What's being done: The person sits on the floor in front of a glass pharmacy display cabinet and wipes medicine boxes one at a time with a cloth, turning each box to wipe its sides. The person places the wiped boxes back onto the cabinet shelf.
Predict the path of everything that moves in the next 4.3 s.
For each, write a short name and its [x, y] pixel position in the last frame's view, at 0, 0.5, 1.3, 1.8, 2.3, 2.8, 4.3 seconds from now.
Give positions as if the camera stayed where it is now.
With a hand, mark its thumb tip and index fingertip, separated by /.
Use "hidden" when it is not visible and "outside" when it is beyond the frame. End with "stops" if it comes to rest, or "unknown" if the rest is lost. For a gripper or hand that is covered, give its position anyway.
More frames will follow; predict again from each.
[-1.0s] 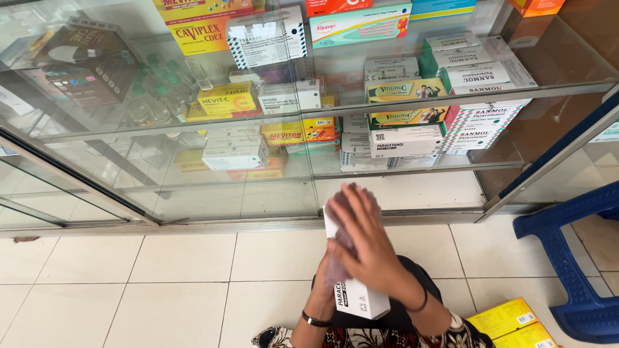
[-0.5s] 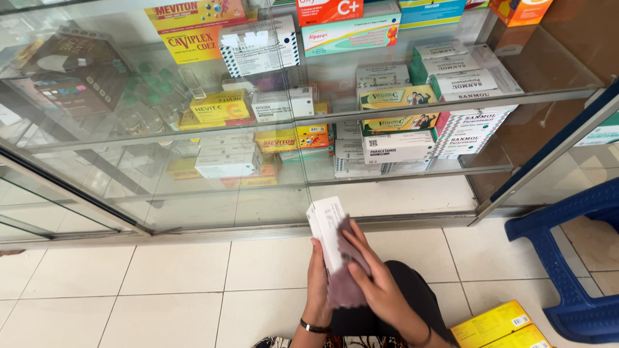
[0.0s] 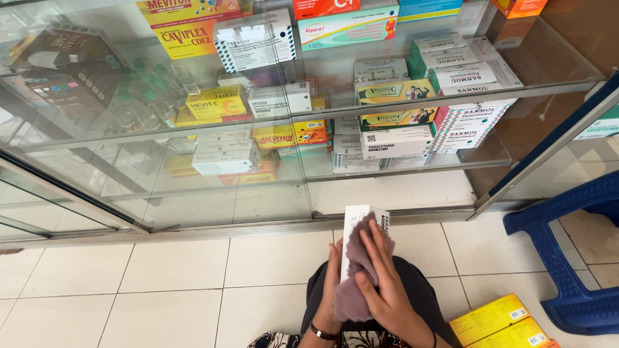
white Paracetamol box: [362, 242] [351, 254] [349, 246] [358, 244] [372, 244] [376, 256] [384, 241]
mauve wiping cloth: [358, 276] [373, 265] [363, 270] [385, 267] [429, 246] [418, 276] [427, 256]
left hand: [335, 247]/[355, 235] [338, 251]/[353, 234] [330, 240]/[359, 231] [342, 252]/[343, 236] [368, 262]/[336, 230] [374, 280]/[336, 227] [359, 258]/[340, 232]
right hand: [358, 272]/[363, 232] [371, 252]/[382, 217] [363, 283]/[352, 264] [372, 260]/[384, 238] [438, 236]/[429, 230] [424, 254]/[404, 251] [428, 234]/[427, 208]

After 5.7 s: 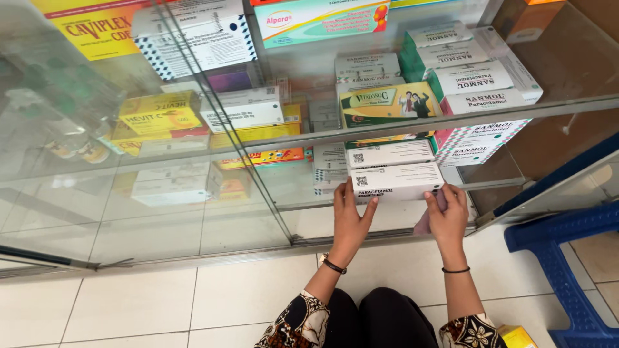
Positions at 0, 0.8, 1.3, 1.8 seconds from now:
white Paracetamol box: [397, 183] [392, 174] [389, 170] [396, 176]
mauve wiping cloth: [429, 215] [423, 205] [419, 202] [429, 212]
left hand: [377, 200]/[350, 177] [373, 186]/[344, 165] [372, 182]/[343, 161] [375, 188]/[349, 165]

